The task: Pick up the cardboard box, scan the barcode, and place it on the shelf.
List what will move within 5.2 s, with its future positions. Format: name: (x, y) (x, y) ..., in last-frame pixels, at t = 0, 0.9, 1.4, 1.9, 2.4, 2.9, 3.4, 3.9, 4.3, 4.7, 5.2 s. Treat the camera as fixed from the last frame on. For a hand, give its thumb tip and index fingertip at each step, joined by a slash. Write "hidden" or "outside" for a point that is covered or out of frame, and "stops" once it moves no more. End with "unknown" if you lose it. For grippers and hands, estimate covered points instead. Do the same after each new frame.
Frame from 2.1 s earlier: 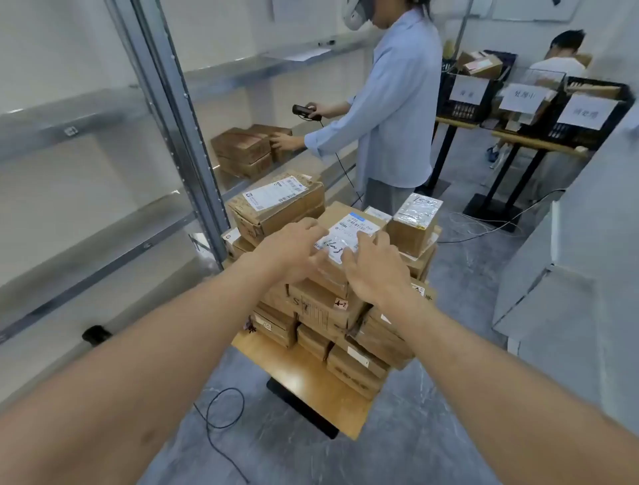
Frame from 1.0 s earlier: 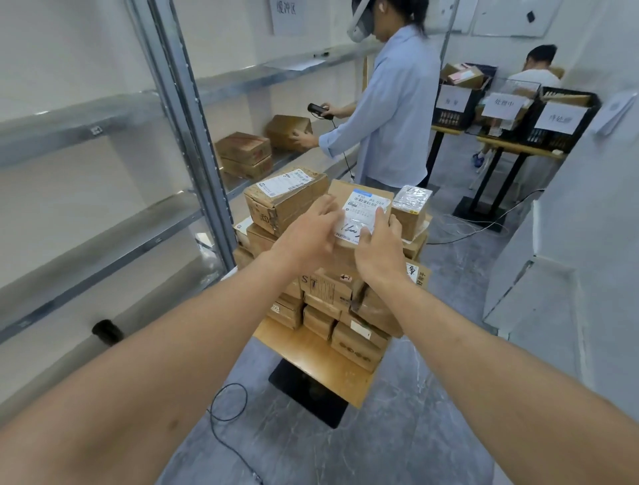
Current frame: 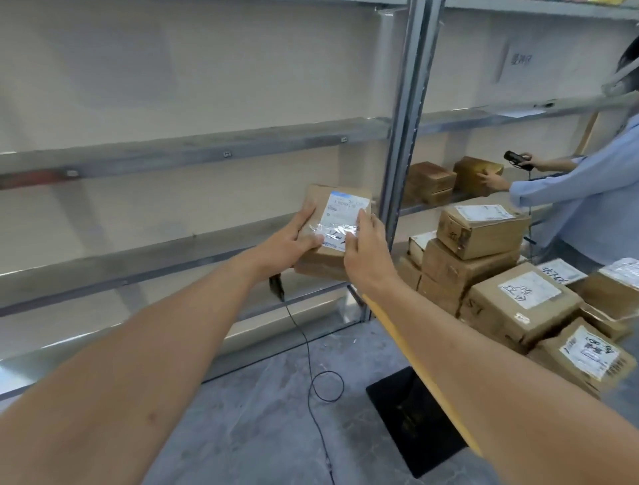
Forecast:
cardboard box with blue-and-white label: (334, 228) (225, 269) (241, 278) (245, 288) (242, 286) (242, 284) (242, 286) (236, 288) (232, 290) (230, 296) (214, 276)
black corded barcode scanner: (276, 284) (276, 284) (276, 284) (276, 284) (276, 284) (272, 278) (270, 282) (264, 284) (260, 286) (259, 287) (243, 259)
left hand: (323, 236)/(314, 200) (219, 277)/(212, 255) (239, 284)/(229, 268) (242, 297)/(235, 283) (239, 295)/(233, 279) (240, 292)/(233, 277) (239, 294)/(231, 279) (234, 298)/(227, 282) (229, 301)/(222, 284) (229, 309)/(218, 289) (214, 292)/(194, 264)
right hand: (351, 231)/(356, 213) (248, 264)/(259, 263) (258, 273)/(265, 274) (261, 282)/(267, 284) (265, 283)/(270, 282) (265, 282)/(270, 270) (270, 284)/(270, 275) (257, 282)/(265, 277) (254, 281)/(262, 277) (253, 281)/(261, 277) (238, 253)/(246, 248)

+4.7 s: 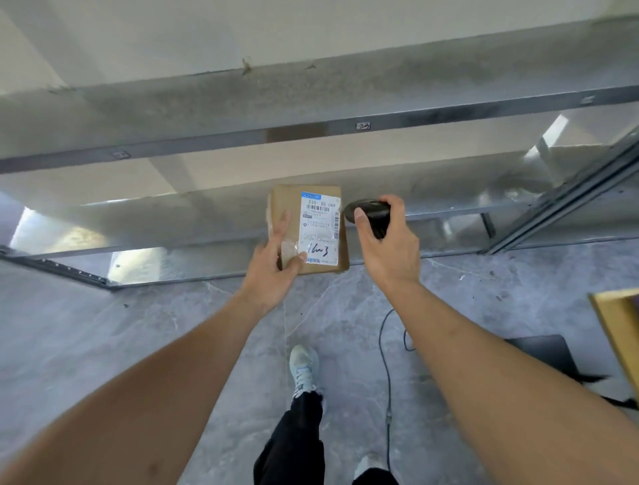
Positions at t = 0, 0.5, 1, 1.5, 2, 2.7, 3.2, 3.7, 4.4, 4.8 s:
cardboard box with blue-and-white label: (310, 228) (257, 250) hidden hidden hidden hidden outside outside outside outside
black corded barcode scanner: (368, 215) (372, 195) hidden hidden hidden hidden outside outside outside outside
left hand: (303, 253)/(287, 208) (267, 272)/(207, 184) outside unknown
right hand: (363, 210)/(380, 200) (366, 185)/(398, 158) unknown

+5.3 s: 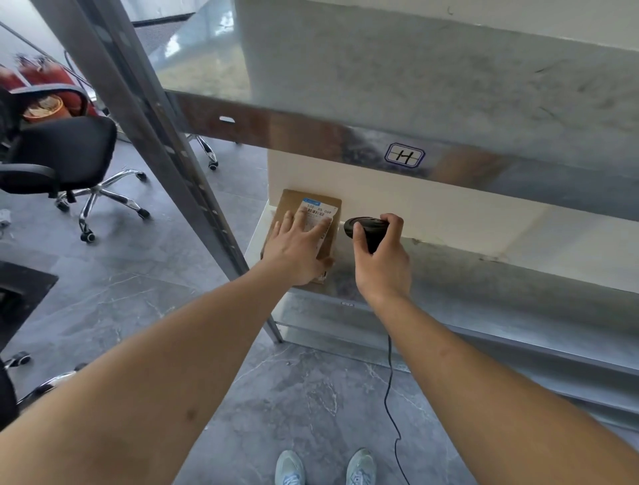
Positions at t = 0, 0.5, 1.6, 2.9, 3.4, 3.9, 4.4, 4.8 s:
cardboard box with blue-and-white label: (304, 230) (289, 231) stops
black corded barcode scanner: (366, 230) (373, 231) outside hidden hidden hidden hidden hidden
left hand: (336, 258)/(327, 211) (322, 254)/(313, 210) (597, 416)/(583, 345) unknown
right hand: (360, 223)/(382, 219) (368, 225)/(389, 221) outside unknown

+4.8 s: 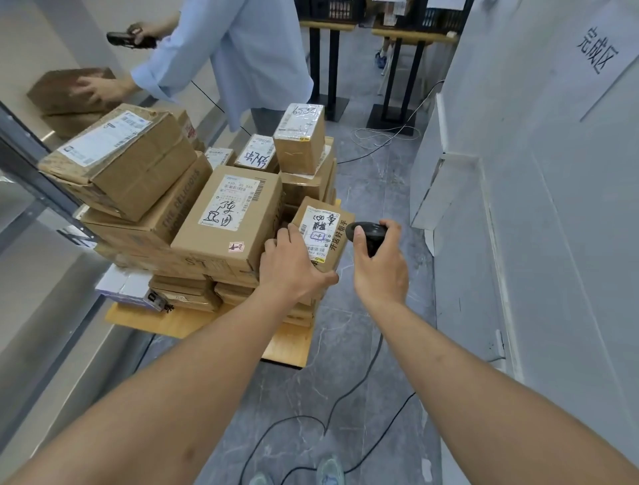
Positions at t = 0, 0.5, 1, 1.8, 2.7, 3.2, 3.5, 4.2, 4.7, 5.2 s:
small cardboard box with handwritten label: (319, 236) (326, 235) (339, 223) (88, 285) hidden hidden hidden hidden hidden hidden
black corded barcode scanner: (367, 235) (365, 230) (378, 248) hidden hidden hidden hidden hidden hidden hidden
left hand: (338, 272)/(289, 225) (336, 279)/(291, 229) (329, 302)/(291, 199) (73, 467)/outside unknown
right hand: (364, 229)/(379, 226) (362, 224)/(379, 220) (374, 242)/(401, 232) unknown

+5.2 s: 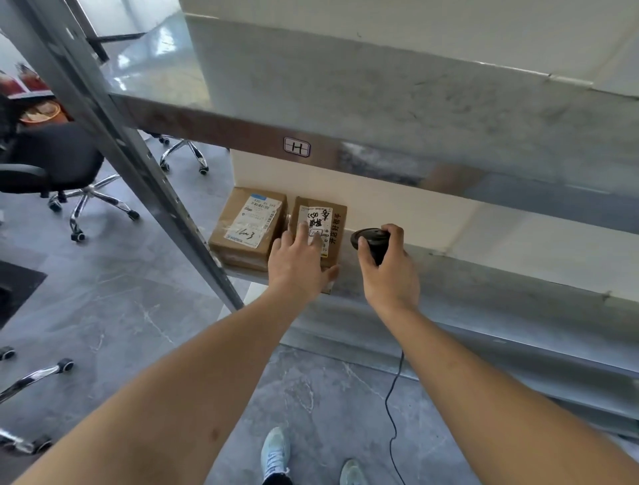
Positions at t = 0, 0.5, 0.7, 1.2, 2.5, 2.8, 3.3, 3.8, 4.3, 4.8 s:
small cardboard box with handwritten label: (316, 234) (308, 228) (308, 228) (310, 222) stops
black corded barcode scanner: (370, 242) (363, 236) (363, 235) (398, 251) hidden hidden hidden hidden hidden hidden
left hand: (343, 263)/(318, 231) (332, 254)/(319, 222) (334, 256)/(319, 223) (354, 270)/(349, 238) outside unknown
right hand: (365, 238)/(383, 229) (356, 232)/(375, 224) (356, 230)/(374, 223) (393, 244)/(417, 238) unknown

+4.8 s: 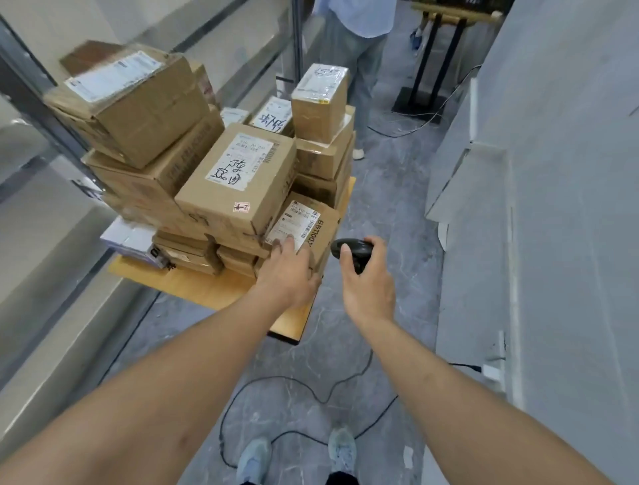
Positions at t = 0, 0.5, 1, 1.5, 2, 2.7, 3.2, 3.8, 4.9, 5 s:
cardboard box printed DOLL: (301, 229) (301, 229) (302, 243) (299, 262) (243, 314) outside outside hidden hidden hidden
black corded barcode scanner: (352, 252) (355, 249) (351, 254) (341, 264) (266, 329) outside outside hidden hidden hidden
left hand: (318, 275)/(306, 255) (326, 271)/(304, 260) (330, 271)/(278, 245) (318, 304)/(269, 259) (243, 398)/(198, 316) outside outside unknown
right hand: (349, 247)/(364, 242) (352, 244)/(364, 239) (348, 248)/(360, 242) (337, 257)/(350, 250) (256, 325)/(280, 302) outside outside unknown

